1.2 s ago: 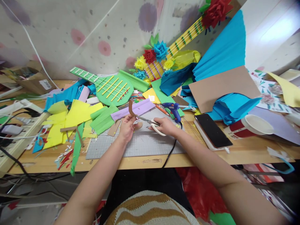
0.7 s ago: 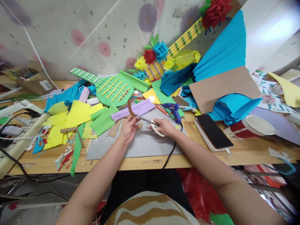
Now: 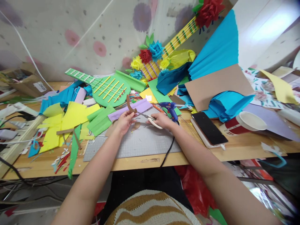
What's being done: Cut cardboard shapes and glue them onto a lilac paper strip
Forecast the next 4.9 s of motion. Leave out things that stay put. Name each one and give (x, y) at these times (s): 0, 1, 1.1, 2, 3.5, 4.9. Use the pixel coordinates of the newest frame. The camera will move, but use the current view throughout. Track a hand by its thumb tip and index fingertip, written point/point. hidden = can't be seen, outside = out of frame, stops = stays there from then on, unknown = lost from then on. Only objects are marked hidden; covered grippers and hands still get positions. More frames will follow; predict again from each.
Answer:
right hand: (146, 123)/(153, 123) (146, 122)/(152, 122) (146, 122)/(151, 123) (147, 123)/(151, 122) (150, 125)/(156, 122) (151, 127)/(156, 126)

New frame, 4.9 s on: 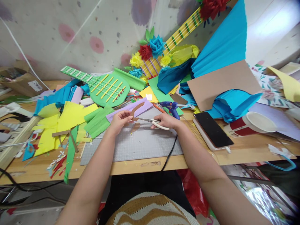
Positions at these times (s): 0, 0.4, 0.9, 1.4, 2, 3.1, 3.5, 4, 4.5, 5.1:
left hand: (134, 117)/(132, 114) (135, 118)/(132, 115) (134, 115)/(125, 114) (134, 113)/(125, 114) (135, 116)/(125, 115) (135, 114)/(129, 112) (136, 114)/(133, 115) (136, 113)/(136, 115) (135, 113)/(133, 114) (134, 112)/(132, 115)

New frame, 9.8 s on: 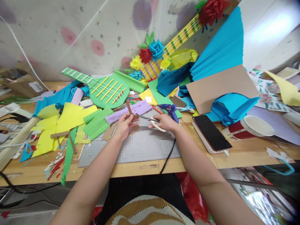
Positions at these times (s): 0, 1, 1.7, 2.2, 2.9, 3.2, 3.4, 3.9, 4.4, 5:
white-handled scissors: (151, 121) (151, 121) (152, 121) (151, 121) (156, 109) (156, 110) (155, 110) (157, 109) (151, 115) (150, 118)
curved brown and lilac cardboard cutout: (131, 114) (131, 114) (133, 114) (133, 114) (143, 117) (143, 119) (144, 120) (142, 121) (139, 130) (130, 111)
left hand: (135, 115)/(132, 116) (134, 115)/(132, 117) (137, 115)/(134, 118) (136, 115)/(134, 118) (142, 125)/(139, 122) (143, 122)/(140, 123) (145, 123)/(142, 125) (142, 119)/(139, 117) (141, 120)/(141, 120) (135, 116)/(133, 117)
right hand: (149, 127)/(157, 124) (148, 127)/(155, 125) (149, 127)/(156, 126) (149, 126)/(157, 125) (148, 117)/(152, 116) (147, 117)/(152, 116) (147, 119)/(151, 116) (148, 117)/(153, 115) (146, 123)/(147, 121) (147, 127)/(155, 123)

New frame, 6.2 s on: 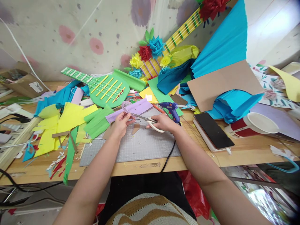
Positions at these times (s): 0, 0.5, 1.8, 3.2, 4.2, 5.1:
left hand: (132, 113)/(130, 114) (134, 114)/(132, 115) (137, 115)/(134, 117) (137, 116)/(135, 119) (134, 115)/(132, 118) (133, 114)/(131, 117)
right hand: (147, 127)/(155, 126) (146, 127)/(154, 126) (144, 127)/(150, 125) (144, 128)/(149, 128) (140, 128)/(146, 126) (139, 127)/(145, 125)

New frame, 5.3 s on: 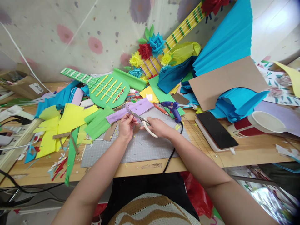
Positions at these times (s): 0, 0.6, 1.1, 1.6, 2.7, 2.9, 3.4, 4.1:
white-handled scissors: (144, 122) (145, 122) (144, 121) (152, 117) (150, 109) (150, 109) (150, 109) (151, 120)
curved brown and lilac cardboard cutout: (129, 110) (130, 110) (129, 110) (125, 109) (138, 123) (138, 122) (138, 122) (129, 122)
left hand: (134, 114)/(132, 118) (135, 115)/(133, 118) (136, 115)/(134, 119) (128, 113)/(127, 114) (144, 120)/(140, 123) (144, 121)/(141, 121) (145, 122)/(141, 120) (134, 118)/(133, 117)
right hand: (139, 128)/(147, 125) (140, 127)/(147, 124) (141, 127)/(147, 124) (148, 123)/(154, 122) (143, 121)/(147, 115) (143, 120)/(147, 115) (142, 120)/(147, 115) (150, 127)/(158, 122)

